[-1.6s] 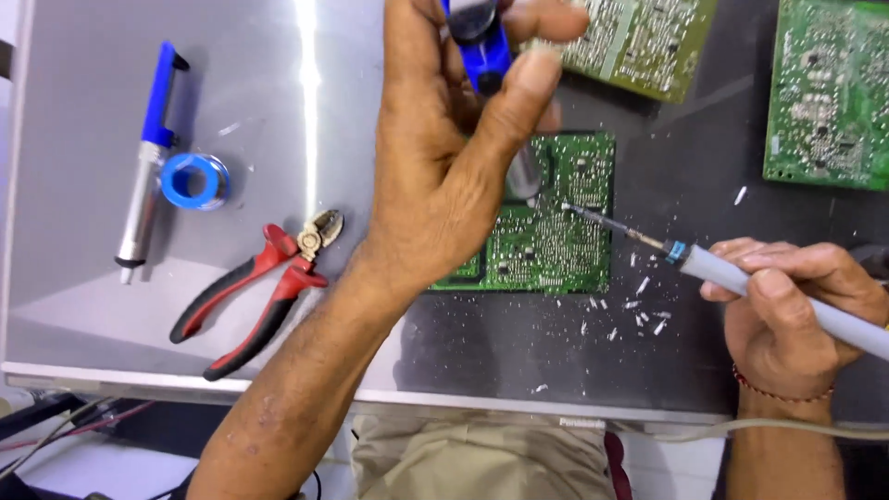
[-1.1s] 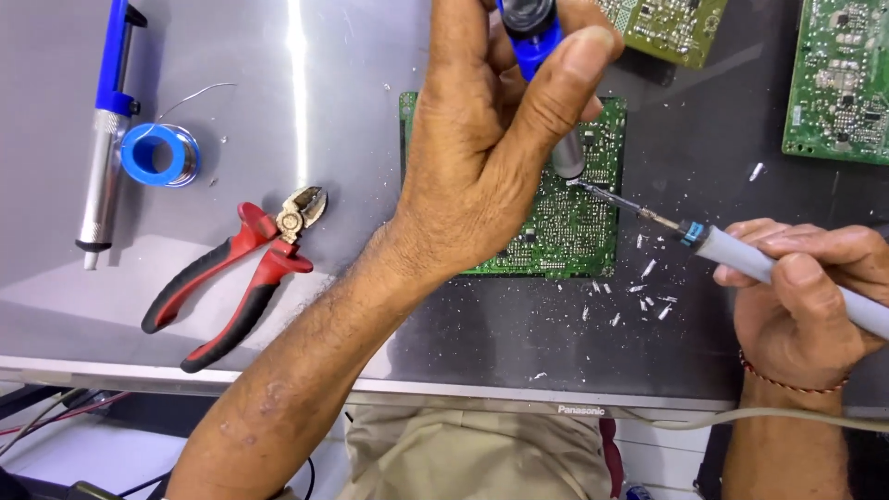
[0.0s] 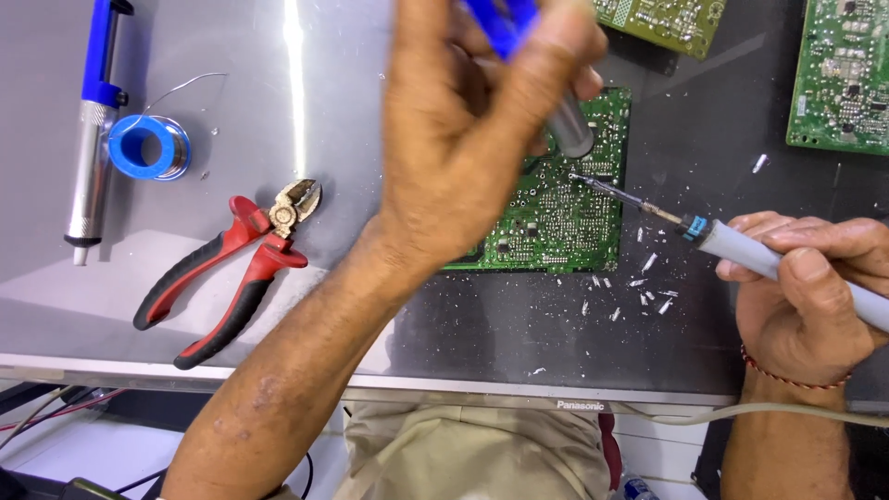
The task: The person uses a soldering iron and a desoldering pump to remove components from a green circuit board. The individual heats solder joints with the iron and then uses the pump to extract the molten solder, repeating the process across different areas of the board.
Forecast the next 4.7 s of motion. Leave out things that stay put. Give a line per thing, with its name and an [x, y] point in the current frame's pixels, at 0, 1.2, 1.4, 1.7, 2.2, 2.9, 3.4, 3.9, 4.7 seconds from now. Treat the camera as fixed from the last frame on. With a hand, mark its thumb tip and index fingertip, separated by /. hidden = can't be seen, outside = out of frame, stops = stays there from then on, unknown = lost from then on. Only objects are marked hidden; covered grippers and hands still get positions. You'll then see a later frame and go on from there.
blue and silver desoldering pump: [535, 72] [526, 81] [526, 78] [524, 83] [526, 78] [524, 57] [513, 82] [491, 94] [449, 107]
gray-handled soldering iron: [733, 246] [732, 242] [732, 245] [732, 242] [734, 241] [763, 229] [768, 264] [723, 257] [707, 262]
left hand: [559, 36]/outside [569, 41]/outside [565, 39]/outside [569, 42]/outside [565, 38]/outside [572, 25]/outside [548, 31]/[536, 11] [536, 41]/[542, 44] [484, 51]/[470, 102]
right hand: [797, 258]/[785, 246] [794, 257]/[784, 244] [797, 258]/[783, 246] [797, 259]/[772, 243] [799, 253]/[784, 241] [823, 245]/[822, 241] [835, 272]/[817, 263] [789, 272]/[777, 262] [777, 274]/[755, 261]

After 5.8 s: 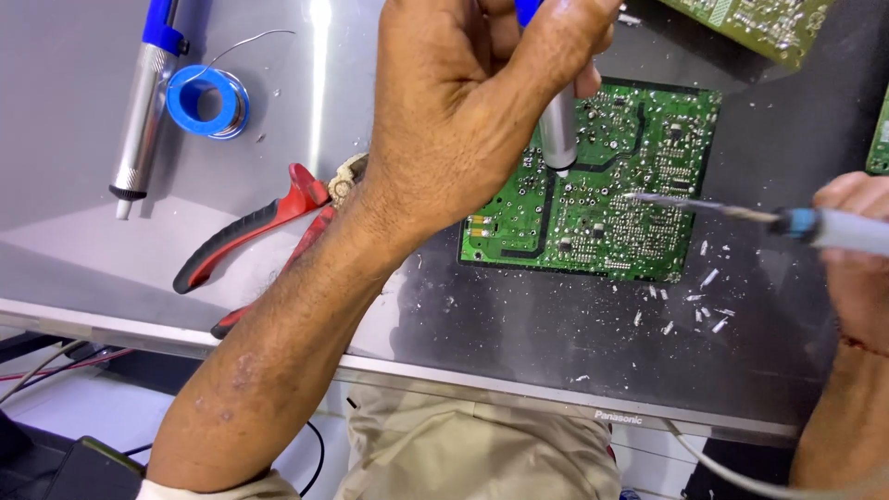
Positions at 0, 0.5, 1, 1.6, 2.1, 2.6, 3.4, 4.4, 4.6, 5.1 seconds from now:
blue and silver desoldering pump: [545, 58] [550, 58] [553, 64] [550, 66] [549, 69] [537, 76] [549, 81] [551, 87] [551, 86] [552, 57]
gray-handled soldering iron: [831, 229] [794, 240] [772, 254] [775, 255] [784, 262] [769, 278] [762, 282] [757, 284] [758, 285] [749, 280]
left hand: outside/[589, 12] [608, 1]/outside [609, 27]/outside [604, 26]/outside [602, 29]/[569, 7] [568, 41]/[559, 62] [586, 57]/[564, 76] [615, 50]/[575, 73] [613, 50]/[584, 66] outside/[589, 6]
right hand: [848, 240]/[852, 241] [863, 237]/[846, 235] [850, 268]/[819, 254] [818, 262]/[822, 255] [825, 254]/[817, 283] [849, 292]/[800, 296] [838, 282]/[802, 297] [788, 343]/[810, 286] [840, 308]/[814, 292] [820, 297]/[798, 275]

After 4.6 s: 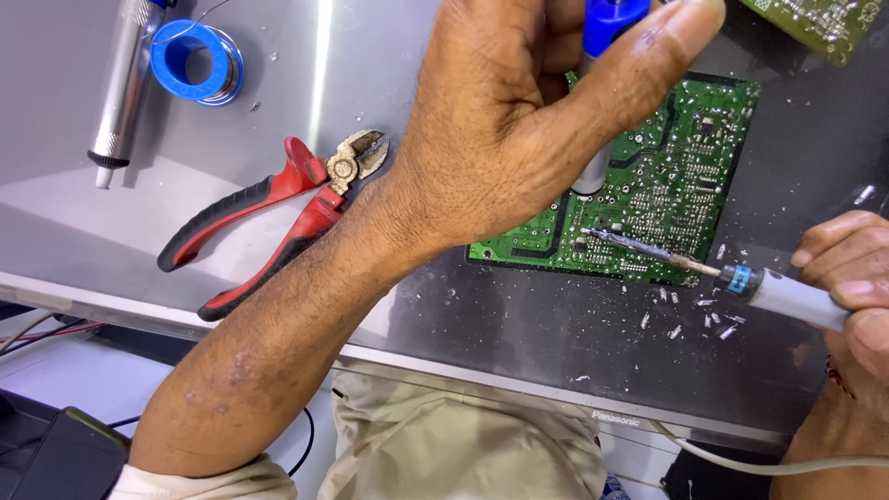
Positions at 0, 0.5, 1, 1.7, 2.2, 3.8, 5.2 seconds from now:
blue and silver desoldering pump: [606, 67] [614, 31] [441, 228] [551, 89] [623, 71] [650, 139] [541, 109]
gray-handled soldering iron: [776, 293] [770, 288] [758, 276] [761, 277] [762, 307] [802, 298] [775, 303]
left hand: [691, 26]/[648, 44] outside [205, 137]/[492, 250] outside [615, 52]/[601, 19] [743, 151]/[711, 80] [613, 103]/[587, 41]
right hand: [863, 324]/[836, 304] [846, 311]/[825, 287] [821, 294]/[816, 268] [829, 296]/[818, 268] [844, 341]/[825, 313] outside/[860, 320] [864, 334]/[841, 307]

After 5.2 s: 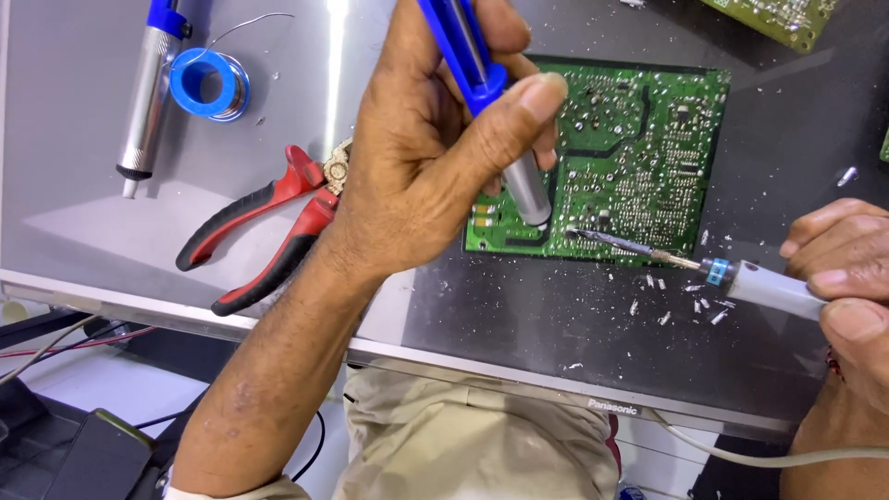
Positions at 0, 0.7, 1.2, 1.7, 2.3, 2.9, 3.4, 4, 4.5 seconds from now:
blue and silver desoldering pump: [486, 100] [565, 51] [544, 58] [547, 65] [520, 59] [412, 127] [500, 144] [513, 64] [568, 49]
left hand: [545, 92]/[518, 41] [643, 1]/[615, 51] [603, 47]/[574, 33] [609, 60]/[591, 19] outside/[557, 22] unknown
right hand: [842, 309]/[819, 285] [836, 300]/[816, 275] [839, 307]/[819, 282] [826, 326]/[811, 300] [812, 327]/[808, 300] [801, 316]/[799, 288] [797, 309]/[788, 281] [799, 308]/[793, 275] [801, 314]/[795, 281]

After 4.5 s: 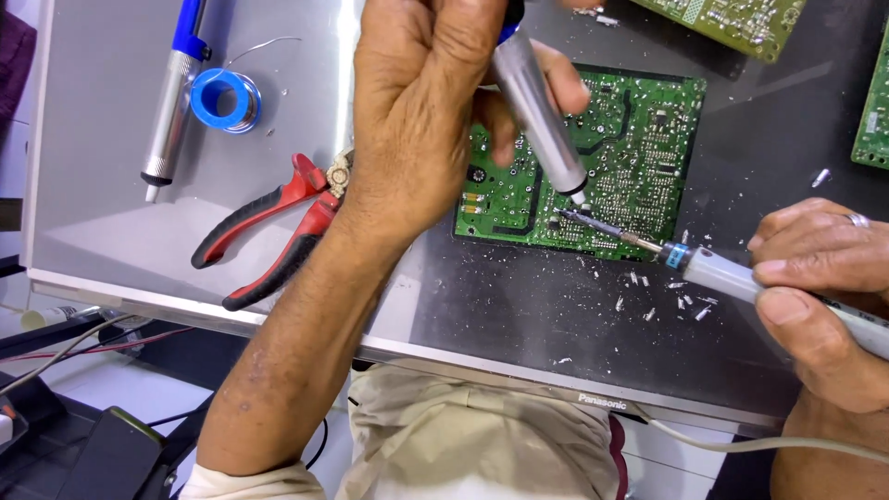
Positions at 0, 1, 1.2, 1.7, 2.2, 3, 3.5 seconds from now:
blue and silver desoldering pump: [517, 62] [515, 106] [510, 100] [473, 83] [476, 92] [401, 125] [438, 135]
left hand: outside [557, 73]/[537, 52] [549, 73]/[532, 43] [505, 35]/[493, 50] [516, 48]/[501, 60] [295, 49]/[447, 91] [355, 18]/[486, 130]
right hand: [768, 304]/[762, 273] [791, 303]/[781, 276] [789, 303]/[781, 272] [799, 305]/[786, 276] [796, 298]/[779, 272] [790, 297]/[782, 271] [785, 298]/[777, 268]

